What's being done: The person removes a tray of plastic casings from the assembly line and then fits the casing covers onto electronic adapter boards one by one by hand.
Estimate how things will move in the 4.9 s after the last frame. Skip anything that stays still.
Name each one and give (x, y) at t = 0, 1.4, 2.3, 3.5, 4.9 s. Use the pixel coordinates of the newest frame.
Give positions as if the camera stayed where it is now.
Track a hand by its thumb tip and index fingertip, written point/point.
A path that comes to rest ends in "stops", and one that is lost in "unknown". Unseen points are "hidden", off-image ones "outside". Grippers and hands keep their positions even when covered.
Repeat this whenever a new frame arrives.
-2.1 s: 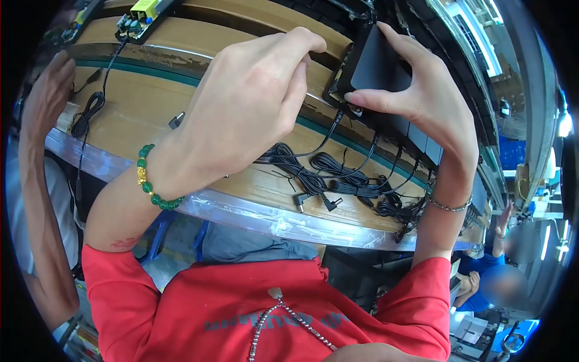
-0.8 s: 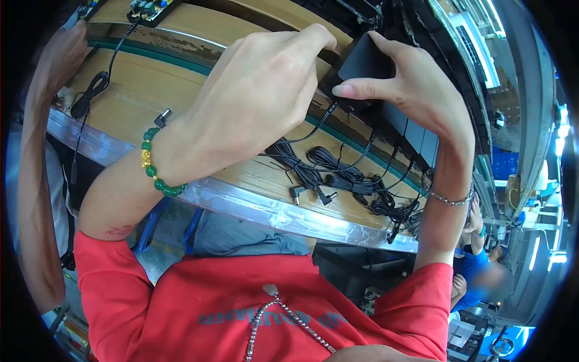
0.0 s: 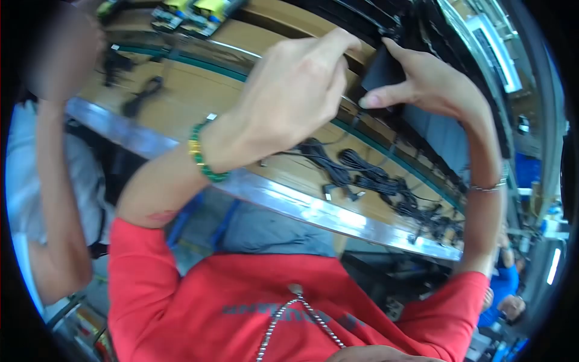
plastic-wrapped tray sheet: hidden (484, 76) (468, 59) hidden hidden
adapter board with cable: hidden (281, 16) (459, 143) (459, 143) (433, 153)
left hand: (335, 63)/(353, 48) outside (422, 96)/(422, 82) (422, 92)/(412, 93) (408, 101)/(404, 97)
right hand: (363, 107)/(394, 55) (516, 156)/(522, 154) (496, 96)/(507, 90) (419, 151)/(430, 115) (425, 162)/(442, 109)

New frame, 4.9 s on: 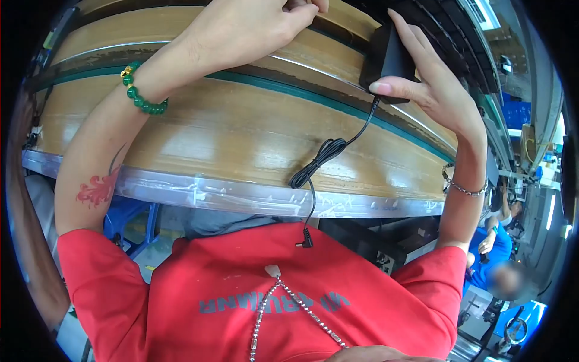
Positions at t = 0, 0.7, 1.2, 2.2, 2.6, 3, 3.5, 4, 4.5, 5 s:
black plastic casing cover: (391, 60) (426, 111) hidden hidden (479, 148) stops
black plastic casing cover: (496, 29) (496, 29) outside outside (349, 74) (355, 86) (363, 76) (350, 87) (328, 60) (313, 62)
black plastic casing cover: (505, 39) (505, 39) outside outside (345, 28) (349, 35) (345, 34) (349, 40) (365, 37) outside
left hand: (310, 6)/(308, 5) outside outside outside outside (319, 54)/(349, 16) (311, 72)/(343, 31) (310, 81)/(349, 32) (353, 93)/(367, 35) (334, 82)/(362, 25)
right hand: (370, 90)/(387, 17) (444, 90)/(450, 68) unknown

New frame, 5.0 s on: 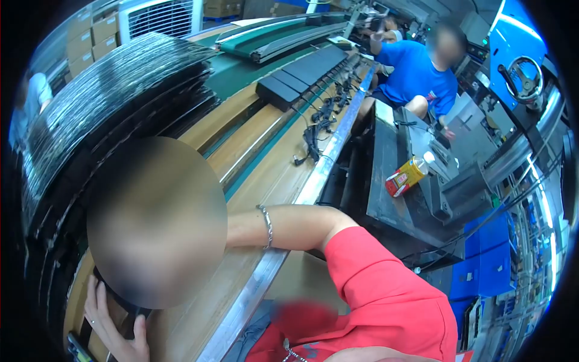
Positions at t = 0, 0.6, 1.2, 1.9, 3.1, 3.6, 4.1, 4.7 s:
black plastic casing cover: (127, 312) (87, 338) hidden hidden (100, 267) (97, 301) (102, 294) (105, 290)
black plastic casing cover: (85, 294) hidden hidden hidden (95, 311) (94, 319) (97, 315) (99, 316)
right hand: (157, 301)/(127, 272) (54, 300)/(54, 279) (95, 311)/(86, 298) (110, 326)/(93, 318) (125, 284)/(74, 241) (116, 330)/(88, 274) (121, 325)/(100, 264) (130, 312)/(108, 266)

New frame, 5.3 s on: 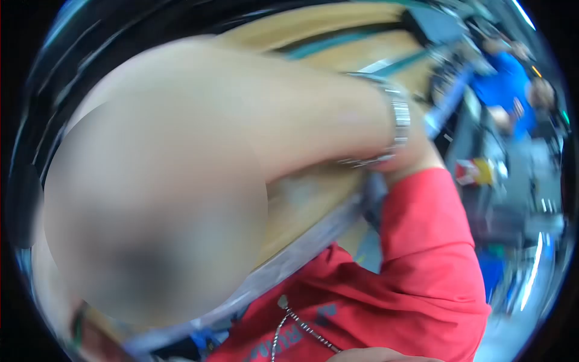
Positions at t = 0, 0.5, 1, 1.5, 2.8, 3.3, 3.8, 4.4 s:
black plastic casing cover: (99, 205) (99, 200) (96, 186) hidden hidden hidden hidden hidden
adapter board with cable: (69, 275) (69, 275) (69, 275) (103, 208) (88, 216) stops
left hand: (145, 261)/(120, 143) (118, 239)/(93, 129) unknown
right hand: (181, 205)/(158, 167) (151, 216)/(149, 178) (101, 230)/(84, 190) (248, 87)/(211, 59) outside unknown

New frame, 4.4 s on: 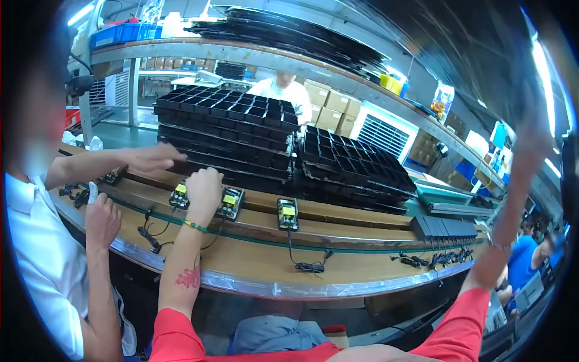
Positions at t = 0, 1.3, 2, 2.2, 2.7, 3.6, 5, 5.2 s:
black plastic casing cover: hidden (355, 171) (369, 200) (366, 199) (385, 202) (373, 223) (370, 217) (369, 217)
black plastic casing cover: hidden (360, 164) (382, 186) (374, 186) (376, 201) (363, 220) (353, 219) (357, 217)
adapter board with cable: (231, 203) (244, 206) (355, 216) (355, 216) hidden hidden hidden hidden
adapter board with cable: (181, 194) (220, 202) (331, 226) stops
adapter board with cable: hidden (208, 199) (304, 224) stops
left hand: (220, 175)/(211, 180) (220, 180)/(206, 183) (350, 189)/(346, 184) (356, 184)/(357, 171) (366, 207)/(391, 182) (360, 242)/(377, 206) (353, 236)/(355, 204) (364, 234)/(358, 205)
right hand: (532, 104)/(532, 83) (340, 172)/(360, 171) (362, 220)/(392, 204) (357, 221)/(386, 200) (397, 195)/(369, 191) (371, 229)/(375, 205) (365, 235)/(371, 206) (369, 235)/(373, 210)

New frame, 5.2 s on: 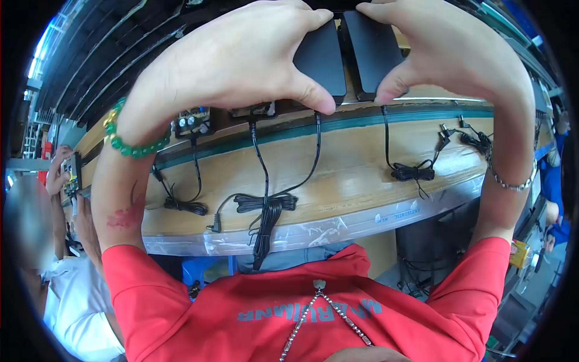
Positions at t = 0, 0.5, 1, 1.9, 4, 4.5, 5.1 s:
black plastic casing cover: hidden hidden hidden outside (169, 108) (139, 152) hidden
black plastic casing cover: hidden hidden hidden outside hidden hidden (187, 99)
left hand: (353, 121)/(331, 16) (325, 111)/(332, 23) (332, 103)/(323, 12) outside unknown
right hand: (379, 109)/(388, 25) (391, 102)/(362, 16) (385, 103)/(358, 9) (328, 13)/outside (215, 110)/(219, 12) unknown

